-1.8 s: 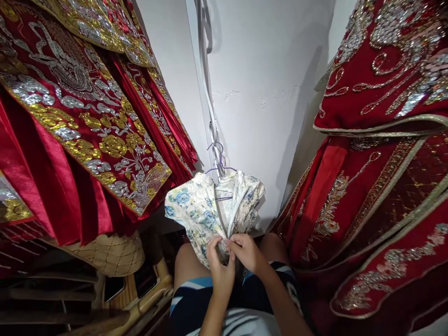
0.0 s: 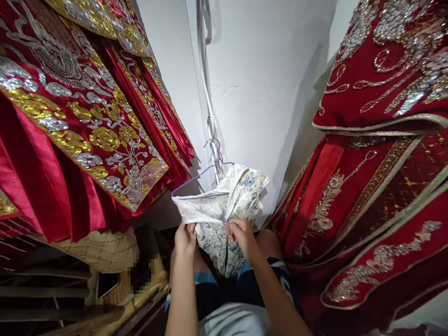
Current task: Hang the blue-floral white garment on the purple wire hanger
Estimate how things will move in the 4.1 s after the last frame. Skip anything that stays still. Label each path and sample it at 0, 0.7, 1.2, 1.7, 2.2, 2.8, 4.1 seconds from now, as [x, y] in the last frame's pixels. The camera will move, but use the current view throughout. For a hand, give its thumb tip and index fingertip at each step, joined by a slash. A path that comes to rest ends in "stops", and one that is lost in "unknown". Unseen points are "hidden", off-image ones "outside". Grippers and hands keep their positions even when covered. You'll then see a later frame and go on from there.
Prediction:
blue-floral white garment: [224, 215] [241, 228] [250, 244] [228, 243] [209, 230] [233, 234] [214, 226]
purple wire hanger: [216, 175] [216, 175] [216, 175] [216, 175] [216, 175] [216, 175] [225, 177]
left hand: [190, 217]/[190, 218] [227, 216]/[229, 207] [232, 235]/[235, 239] [216, 241]/[217, 243] [175, 222]/[175, 227] [208, 231]/[207, 215] [194, 178]/[199, 177]

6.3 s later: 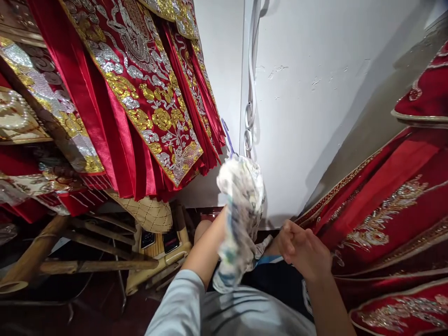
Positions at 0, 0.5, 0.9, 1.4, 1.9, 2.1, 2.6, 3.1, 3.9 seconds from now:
blue-floral white garment: hidden hidden [241, 211] [236, 206] [240, 206] [240, 204] [241, 203] [248, 201] [247, 202]
right hand: [305, 228]/[287, 234] [299, 223]/[287, 229] [277, 219]/[268, 227] [253, 222]/[252, 237] [253, 232]/[252, 242] [253, 229]/[250, 238] [257, 172]/[256, 179] [254, 167]/[250, 175] [243, 175]/[244, 181]

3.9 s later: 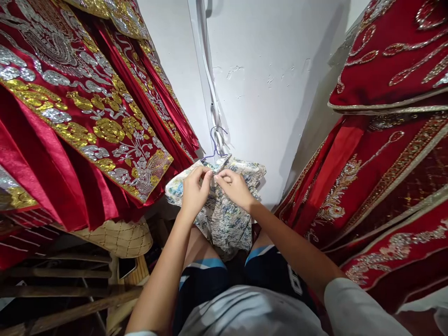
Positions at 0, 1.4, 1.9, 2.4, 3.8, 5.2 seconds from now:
blue-floral white garment: [223, 205] [222, 197] [231, 213] [243, 239] [224, 216] [230, 206]
purple wire hanger: [216, 161] [216, 161] [216, 161] [216, 161] [227, 168] [219, 162]
left hand: [211, 172]/[213, 176] [178, 168]/[183, 170] unknown
right hand: [215, 178]/[217, 184] [226, 188]/[231, 191] [241, 214]/[247, 220] unknown

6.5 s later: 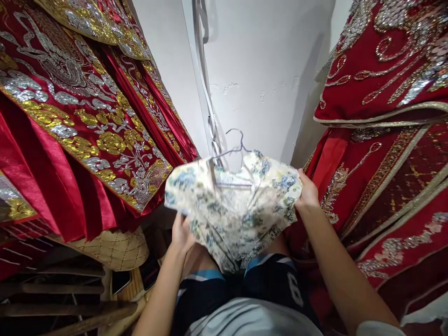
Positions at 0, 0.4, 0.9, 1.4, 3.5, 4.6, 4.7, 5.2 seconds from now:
blue-floral white garment: [232, 210] [231, 212] [217, 214] [216, 214] [229, 203] [245, 232] [240, 237] [231, 225]
purple wire hanger: [238, 164] [218, 177] stops
left hand: [182, 203]/[205, 198] [214, 228]/[209, 219] [217, 233]/[211, 223] unknown
right hand: [296, 167]/[289, 172] [279, 184]/[277, 183] [228, 224]/[231, 235] [229, 231]/[233, 239] [228, 214]/[228, 220] [231, 233]/[229, 225] [235, 220]/[234, 220] [225, 185]/[225, 191]

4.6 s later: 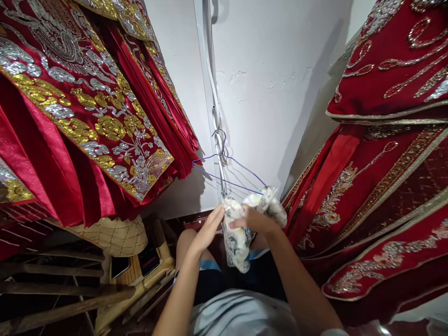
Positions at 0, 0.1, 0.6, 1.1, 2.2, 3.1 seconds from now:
blue-floral white garment: [245, 227] [239, 232] [230, 219] [237, 219] [222, 220] [229, 212]
purple wire hanger: [224, 170] [224, 170] [224, 170] [224, 170] [224, 170] [238, 162]
left hand: [226, 210]/[232, 213] [229, 226]/[230, 235] [223, 225]/[229, 223] [235, 205]/[234, 198] [185, 207]/[183, 208] [207, 173]/[209, 170]
right hand: [230, 227]/[229, 220] [235, 215]/[234, 214] [226, 180]/[226, 185] [238, 182]/[240, 188] [246, 186]/[251, 191] [265, 181]/[275, 160]

